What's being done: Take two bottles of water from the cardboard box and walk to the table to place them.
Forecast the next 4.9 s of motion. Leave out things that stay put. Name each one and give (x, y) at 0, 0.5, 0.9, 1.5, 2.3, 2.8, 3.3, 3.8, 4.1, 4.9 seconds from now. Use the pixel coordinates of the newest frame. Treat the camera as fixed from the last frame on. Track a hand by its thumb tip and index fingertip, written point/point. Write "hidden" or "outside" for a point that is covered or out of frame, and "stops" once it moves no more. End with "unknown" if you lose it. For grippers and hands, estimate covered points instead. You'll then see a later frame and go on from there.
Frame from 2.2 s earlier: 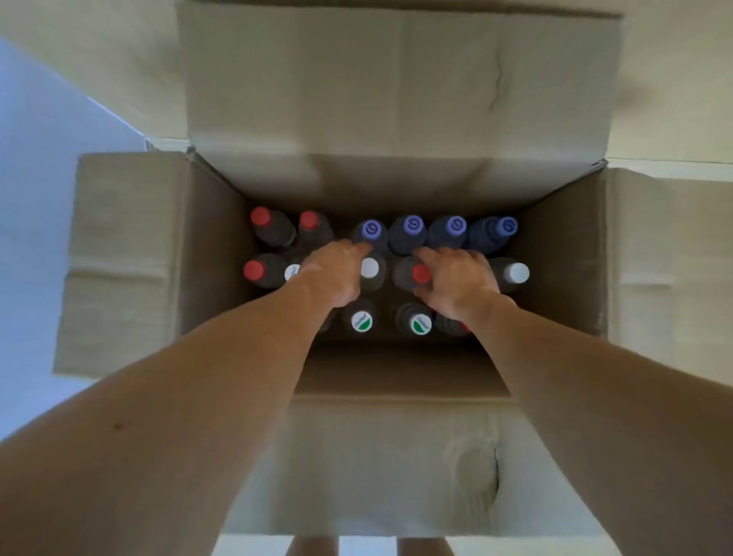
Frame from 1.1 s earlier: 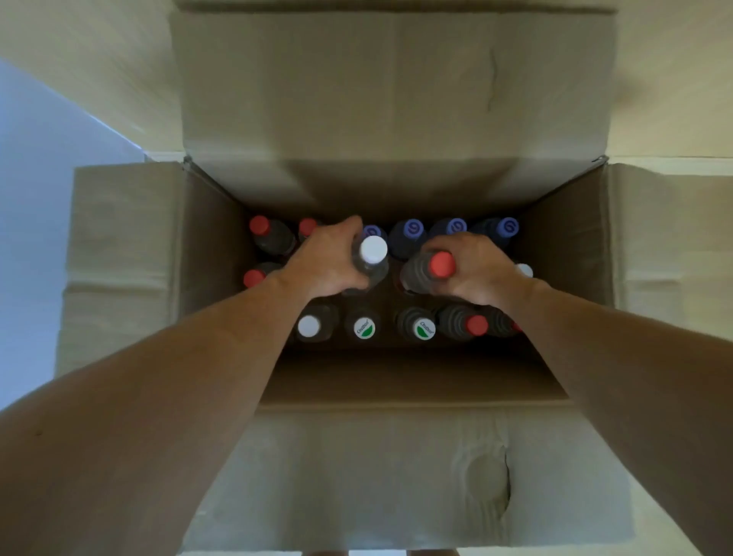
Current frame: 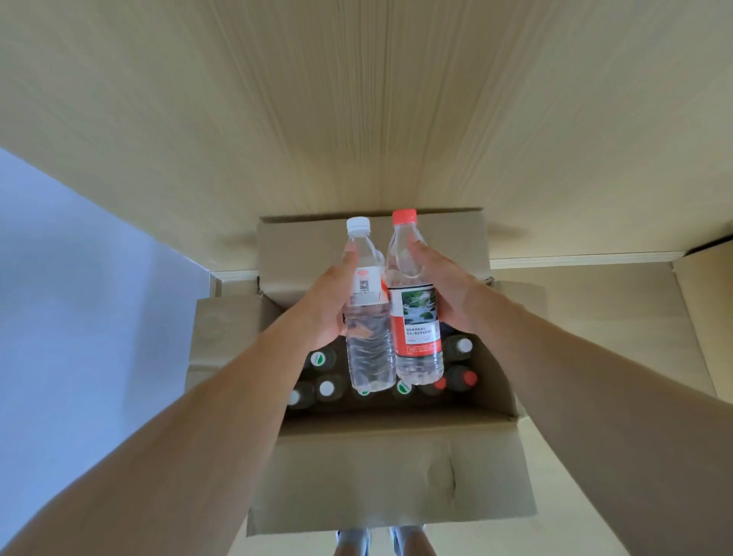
white-capped water bottle with red and white label: (366, 312) (389, 301) (393, 254) outside hidden hidden hidden hidden hidden hidden
red-capped water bottle with red label: (412, 303) (453, 303) (493, 267) outside hidden hidden hidden hidden hidden hidden
left hand: (359, 247)/(387, 278) (416, 298)/(388, 254) (465, 229)/(431, 201) outside unknown
right hand: (403, 233)/(388, 259) (439, 276)/(426, 268) (459, 201)/(470, 211) outside unknown

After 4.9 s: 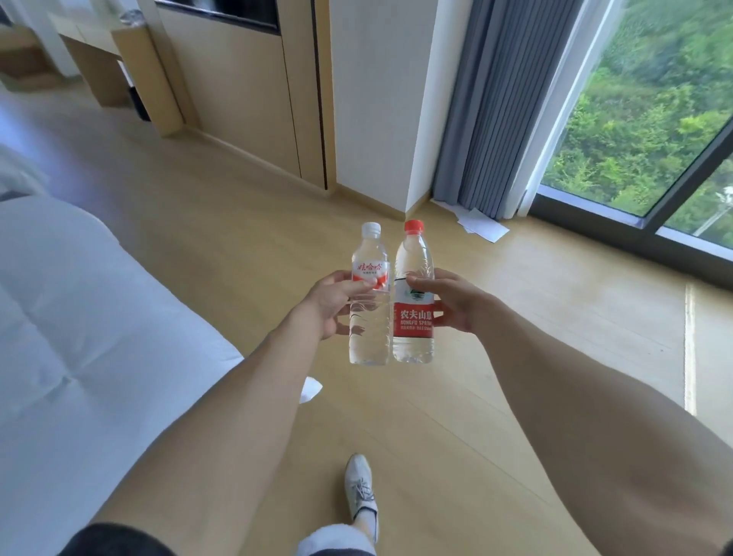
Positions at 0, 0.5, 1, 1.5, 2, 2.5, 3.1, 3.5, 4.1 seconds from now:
white-capped water bottle with red and white label: (369, 297) (329, 201) (293, 150) (249, 128) (196, 102) (159, 86) (120, 69) (90, 57) (65, 46)
red-capped water bottle with red label: (413, 295) (366, 200) (322, 151) (272, 122) (217, 96) (178, 83) (139, 67) (109, 56) (82, 46)
left hand: (379, 285)/(368, 282) (334, 189)/(327, 192) (299, 135)/(291, 147) (250, 116)/(246, 126) (196, 91)/(192, 99) (160, 78)/(156, 84) (120, 62)/(115, 66) (90, 50)/(87, 54) (65, 39)/(61, 44)
right hand: (404, 284)/(405, 281) (358, 190)/(361, 193) (313, 144)/(317, 150) (266, 116)/(269, 122) (210, 90)/(213, 97) (171, 77)/(174, 85) (132, 61)/(135, 68) (101, 50)/(107, 57) (75, 40)/(80, 46)

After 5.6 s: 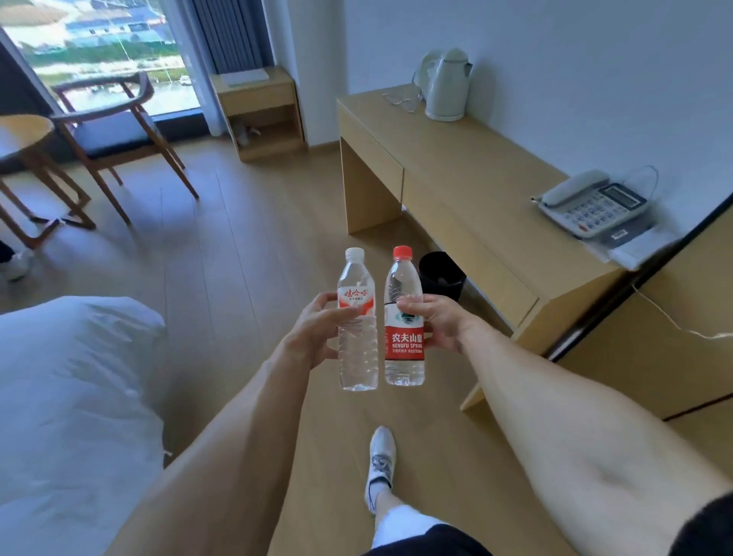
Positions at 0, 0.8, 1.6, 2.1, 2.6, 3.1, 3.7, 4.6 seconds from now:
white-capped water bottle with red and white label: (357, 321) (350, 166) (416, 97) (455, 84) (470, 80) (465, 65) (476, 61) (477, 61)
red-capped water bottle with red label: (403, 319) (388, 184) (447, 118) (481, 103) (490, 102) (483, 91) (484, 91) (496, 85)
left hand: (370, 307)/(353, 298) (358, 164)/(353, 165) (425, 108)/(428, 105) (456, 104)/(464, 96) (467, 103)/(479, 92) (479, 78)/(485, 70) (490, 70)/(496, 64) (493, 71)/(493, 66)
right hand: (396, 307)/(396, 308) (382, 171)/(385, 179) (446, 112)/(455, 118) (474, 108)/(491, 103) (479, 110)/(501, 103) (485, 92)/(503, 83) (489, 91)/(504, 83) (502, 85)/(516, 79)

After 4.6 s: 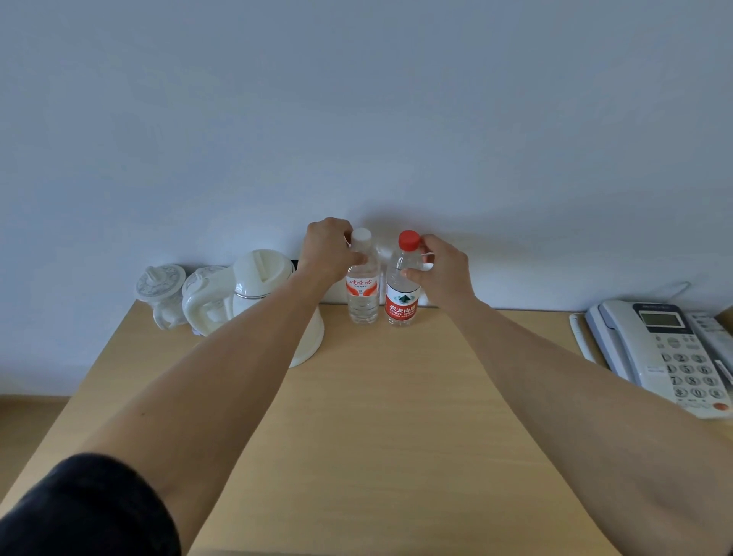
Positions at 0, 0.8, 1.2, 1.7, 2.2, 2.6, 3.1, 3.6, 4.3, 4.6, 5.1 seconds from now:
left hand: (366, 259)/(351, 247) (369, 223)/(348, 212) (437, 205)/(425, 185) (674, 336)/(662, 309) outside unknown
right hand: (405, 274)/(414, 252) (409, 260)/(421, 237) (462, 237)/(466, 235) outside outside unknown

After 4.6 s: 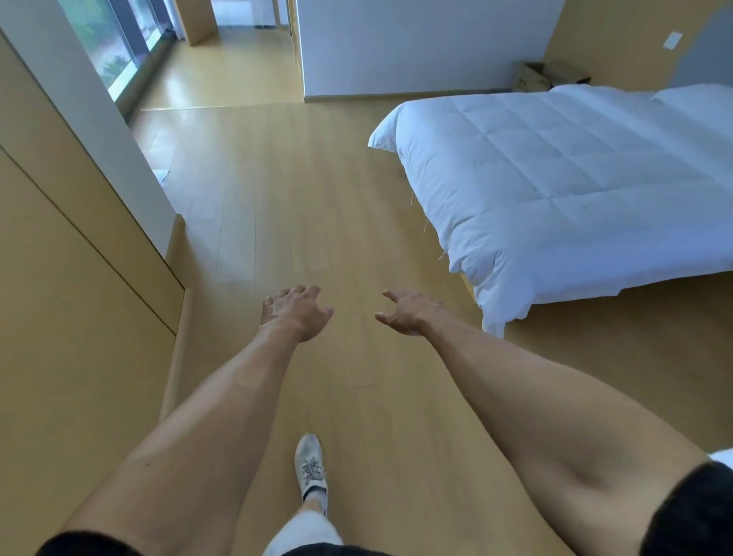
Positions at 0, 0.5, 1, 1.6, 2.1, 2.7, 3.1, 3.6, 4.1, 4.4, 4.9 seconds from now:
left hand: (331, 306)/(316, 289) (310, 181)/(307, 172) (314, 118)/(308, 113) (319, 80)/(315, 78) (315, 50)/(314, 49) (329, 26)/(328, 25) (348, 23)/(348, 23) (376, 9)/(380, 9) (414, 9)/(418, 9) (437, 7)/(441, 7) (469, 11)/(474, 11)
right hand: (376, 312)/(386, 289) (344, 184)/(356, 176) (341, 120)/(348, 116) (336, 82)/(342, 79) (332, 53)/(339, 54) (342, 32)/(348, 33) (358, 26)/(364, 29) (383, 14)/(390, 17) (420, 14)/(427, 16) (441, 12)/(448, 15) (474, 14)/(482, 16)

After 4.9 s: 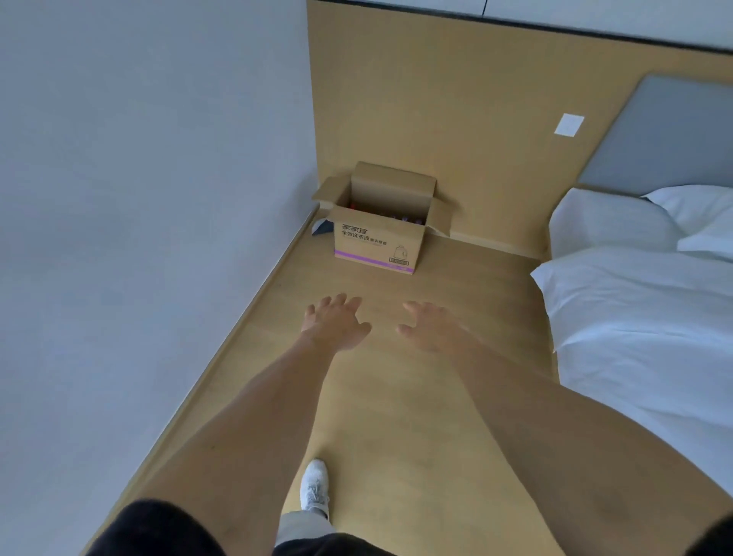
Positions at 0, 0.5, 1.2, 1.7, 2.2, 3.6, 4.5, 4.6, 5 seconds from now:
green-label water bottle: hidden hidden hidden hidden (376, 172) (374, 234) (381, 185) (382, 181) (387, 161)
green-label water bottle: hidden hidden hidden (388, 225) (388, 225) (384, 234) (391, 193) (393, 187) (401, 165)
left hand: (366, 323)/(359, 296) (361, 214)/(361, 203) (381, 150)/(380, 145) (388, 145)/(388, 143) (378, 163)/(378, 163) (374, 233)/(375, 230) (388, 175)/(385, 187) (388, 169)/(386, 182) (398, 147)/(392, 162)
right hand: (398, 326)/(406, 302) (388, 224)/(400, 214) (397, 154)/(403, 157) (406, 152)/(415, 156) (394, 169)/(402, 173) (382, 233)/(385, 232) (392, 185)/(391, 190) (395, 177)/(393, 184) (398, 155)/(400, 162)

